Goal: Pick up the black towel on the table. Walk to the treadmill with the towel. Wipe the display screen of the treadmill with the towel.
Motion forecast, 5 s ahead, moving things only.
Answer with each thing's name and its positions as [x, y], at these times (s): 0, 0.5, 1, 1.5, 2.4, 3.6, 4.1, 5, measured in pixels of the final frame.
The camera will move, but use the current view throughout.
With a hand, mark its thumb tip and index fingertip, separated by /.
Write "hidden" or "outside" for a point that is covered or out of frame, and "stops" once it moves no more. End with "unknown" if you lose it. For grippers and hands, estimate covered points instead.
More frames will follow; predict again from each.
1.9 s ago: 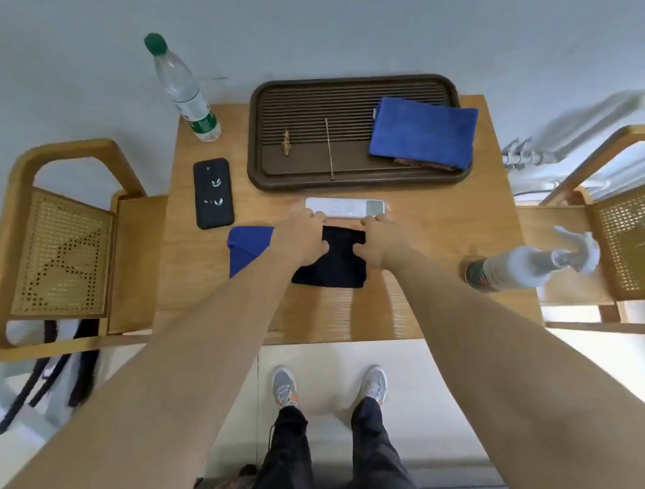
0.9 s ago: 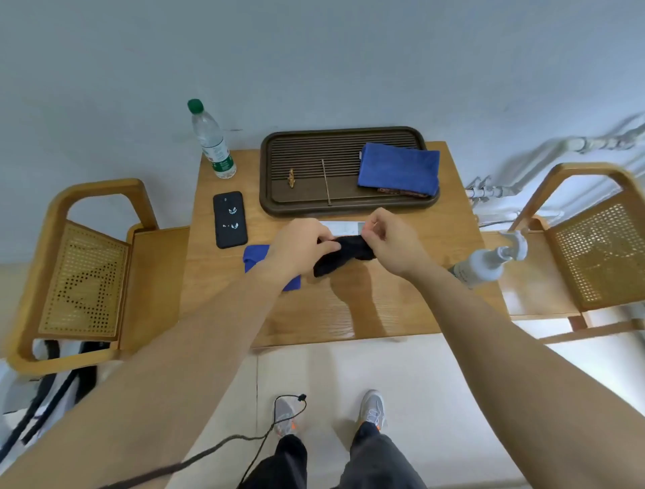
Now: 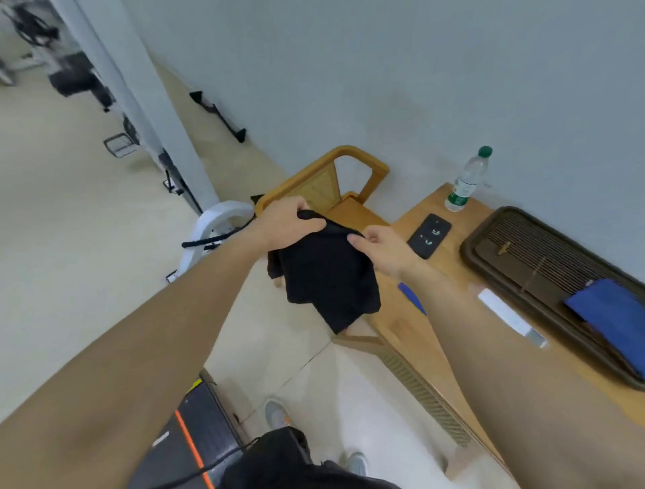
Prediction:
black towel: [328, 270] [142, 269] [21, 265] outside outside hidden hidden hidden
left hand: [326, 220]/[310, 223] [129, 248]/[117, 257] outside outside outside unknown
right hand: [349, 235]/[368, 248] [143, 252]/[157, 244] [36, 233]/[43, 236] outside outside unknown

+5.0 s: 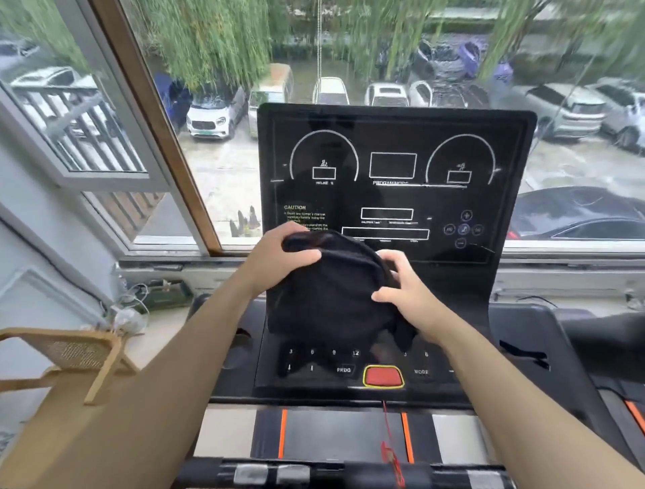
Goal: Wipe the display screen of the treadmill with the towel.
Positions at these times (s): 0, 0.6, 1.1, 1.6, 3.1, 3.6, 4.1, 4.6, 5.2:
black towel: [333, 292] [320, 117] [297, 132] [291, 219] [378, 122] [383, 203] [480, 182] [396, 220] [500, 116]
left hand: [318, 253]/[315, 245] [314, 161]/[308, 128] [302, 174]/[284, 140] [295, 256]/[282, 228] [374, 170]/[367, 133] [373, 245]/[373, 213] [456, 211]/[470, 175] [389, 253]/[385, 222] [472, 158]/[479, 118]
right hand: [374, 299]/[369, 266] [334, 162]/[330, 126] [317, 171]/[309, 134] [313, 253]/[297, 222] [386, 170]/[391, 133] [390, 245]/[390, 211] [462, 221]/[488, 193] [402, 259]/[404, 226] [487, 166]/[505, 130]

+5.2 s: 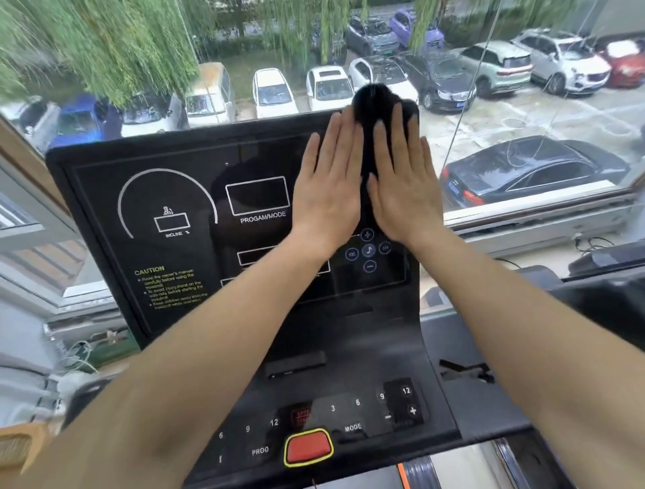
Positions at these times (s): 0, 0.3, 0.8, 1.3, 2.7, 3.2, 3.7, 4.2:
black towel: [371, 113] [353, 211] [354, 272] [326, 317] [334, 292] [137, 327] [387, 296] [400, 366]
left hand: [351, 171]/[345, 121] [338, 255]/[337, 213] [328, 304]/[336, 267] [300, 327]/[308, 323] [312, 319]/[321, 307] [134, 356]/[134, 341] [356, 303]/[366, 290] [348, 356]/[360, 350]
right hand: [375, 174]/[385, 127] [358, 255]/[363, 216] [368, 297]/[368, 263] [339, 330]/[340, 316] [344, 303]/[347, 288] [163, 348]/[153, 330] [402, 300]/[395, 279] [452, 355]/[441, 327]

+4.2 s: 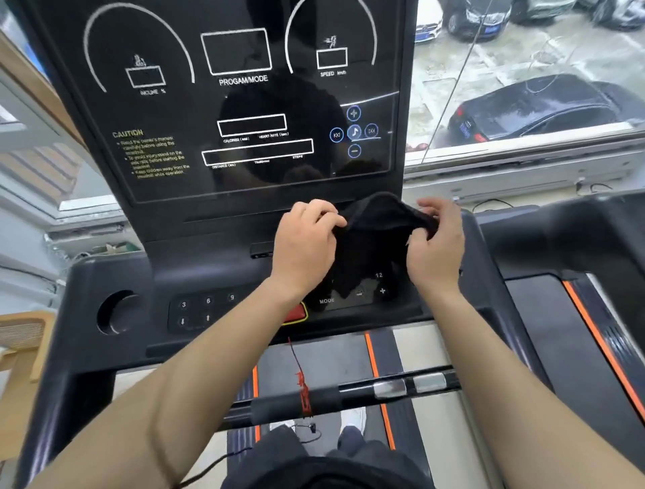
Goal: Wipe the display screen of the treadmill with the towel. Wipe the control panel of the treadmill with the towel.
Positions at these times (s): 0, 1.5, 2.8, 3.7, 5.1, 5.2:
black towel: [373, 242] [364, 271] [334, 264] [211, 289] [228, 278] [269, 271]
left hand: [325, 232]/[337, 229] [317, 329]/[318, 291] [318, 293]/[320, 283] [198, 360]/[189, 329] [230, 315]/[231, 282] [272, 311]/[270, 276]
right hand: [423, 234]/[416, 207] [319, 323]/[333, 283] [340, 280]/[334, 249] [196, 358]/[202, 311] [238, 317]/[242, 274] [274, 311]/[281, 270]

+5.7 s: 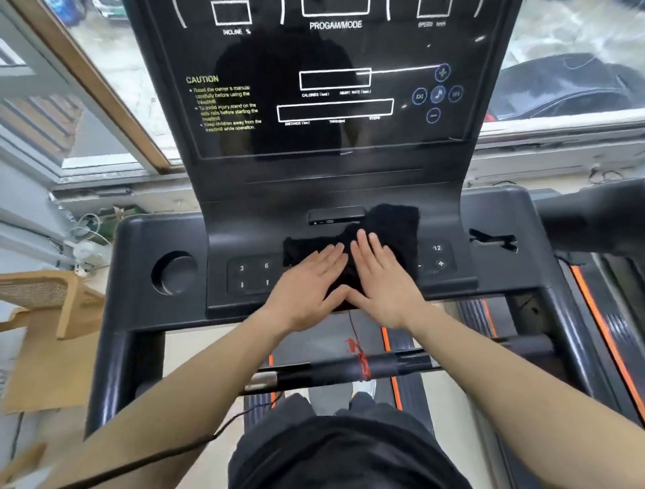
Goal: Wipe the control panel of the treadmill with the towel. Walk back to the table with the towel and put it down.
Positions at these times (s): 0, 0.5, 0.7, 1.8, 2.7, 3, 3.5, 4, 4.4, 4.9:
black towel: [355, 242] [266, 225] [329, 213] [317, 251] [396, 384] [312, 463] outside outside hidden hidden
left hand: [348, 285]/[343, 252] [286, 254]/[266, 229] [332, 240]/[318, 215] [317, 276]/[309, 248] [359, 344]/[367, 331] [283, 461]/[285, 448] outside outside unknown
right hand: [341, 284]/[356, 242] [278, 250]/[268, 214] [342, 244]/[331, 208] [320, 286]/[326, 244] [394, 336]/[386, 347] [322, 431]/[305, 425] outside outside unknown

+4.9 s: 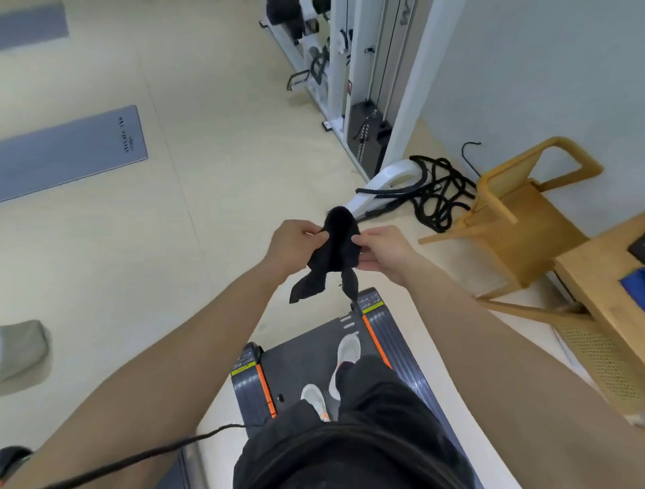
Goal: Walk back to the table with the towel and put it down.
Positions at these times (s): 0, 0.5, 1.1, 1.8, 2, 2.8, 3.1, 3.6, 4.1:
black towel: [336, 250] [323, 162] [337, 155] [471, 174] [511, 192] outside outside outside outside
left hand: [323, 233]/[326, 241] [318, 166]/[327, 160] [337, 147]/[350, 146] [480, 159]/[496, 170] [526, 177]/[540, 187] outside outside outside outside
right hand: [355, 241]/[351, 248] [326, 166]/[319, 171] [348, 141]/[352, 150] [487, 185]/[492, 192] [534, 208]/[534, 209] outside outside outside outside

